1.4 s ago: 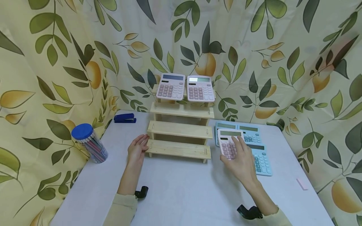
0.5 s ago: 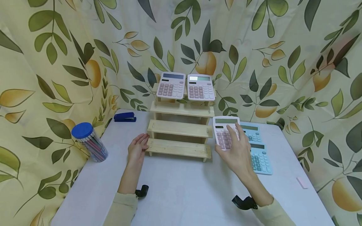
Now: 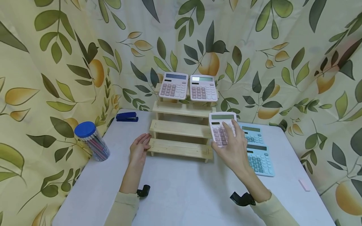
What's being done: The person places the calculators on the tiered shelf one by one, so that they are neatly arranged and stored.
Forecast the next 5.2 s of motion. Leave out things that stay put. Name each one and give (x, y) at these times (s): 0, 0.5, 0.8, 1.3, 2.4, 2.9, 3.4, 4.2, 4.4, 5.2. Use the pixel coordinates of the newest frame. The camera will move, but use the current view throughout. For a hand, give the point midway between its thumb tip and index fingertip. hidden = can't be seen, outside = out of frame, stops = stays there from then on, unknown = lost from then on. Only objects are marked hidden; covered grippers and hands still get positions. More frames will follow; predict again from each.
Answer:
pink calculator: (224, 129) (218, 125) (214, 123) (207, 121) (195, 117) (190, 115) (183, 113) (177, 108) (176, 108) (172, 108)
right hand: (224, 133) (218, 129) (214, 127) (208, 126) (195, 121) (190, 120) (184, 118) (176, 113) (175, 112) (169, 109)

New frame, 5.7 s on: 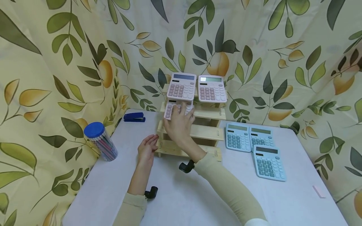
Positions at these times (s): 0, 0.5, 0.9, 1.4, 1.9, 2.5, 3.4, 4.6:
right hand: (176, 112) (176, 112) (177, 113) (187, 120) (202, 127) (217, 132) (242, 142) (266, 156)

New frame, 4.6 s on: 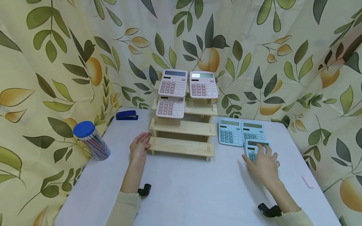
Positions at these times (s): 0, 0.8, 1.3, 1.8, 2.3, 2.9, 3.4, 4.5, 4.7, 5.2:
light blue calculator: (261, 156) (261, 155) (261, 155) (261, 156) (261, 156) (261, 156) (259, 154) (256, 142) (254, 141) (253, 138)
right hand: (257, 151) (261, 157) (262, 156) (263, 156) (263, 157) (264, 157) (264, 154) (258, 145) (258, 144) (256, 141)

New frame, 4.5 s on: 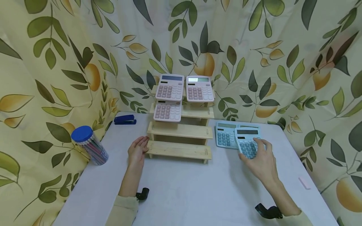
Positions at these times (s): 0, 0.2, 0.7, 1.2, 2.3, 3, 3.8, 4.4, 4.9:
light blue calculator: (251, 143) (249, 142) (248, 139) (245, 136) (232, 129) (225, 125) (216, 120) (209, 117) (205, 116)
right hand: (254, 146) (254, 145) (252, 142) (250, 138) (236, 133) (229, 128) (219, 124) (212, 121) (208, 120)

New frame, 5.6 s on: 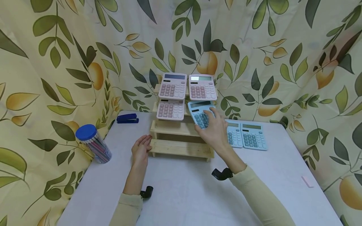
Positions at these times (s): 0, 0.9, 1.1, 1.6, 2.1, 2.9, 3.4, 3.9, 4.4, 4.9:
light blue calculator: (203, 114) (200, 109) stops
right hand: (206, 118) (199, 114) (198, 114) (198, 117) (198, 116) (212, 121) (226, 127) (239, 132) (248, 135) (254, 136)

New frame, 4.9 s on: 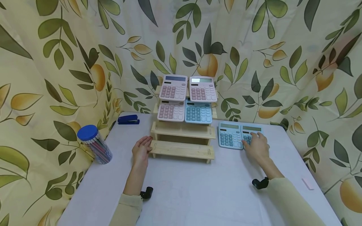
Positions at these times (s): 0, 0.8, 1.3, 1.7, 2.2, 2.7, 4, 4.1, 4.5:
light blue calculator: (254, 138) (254, 138) (255, 138) (255, 137) (255, 137) (255, 137) (251, 133) (250, 133) (248, 133)

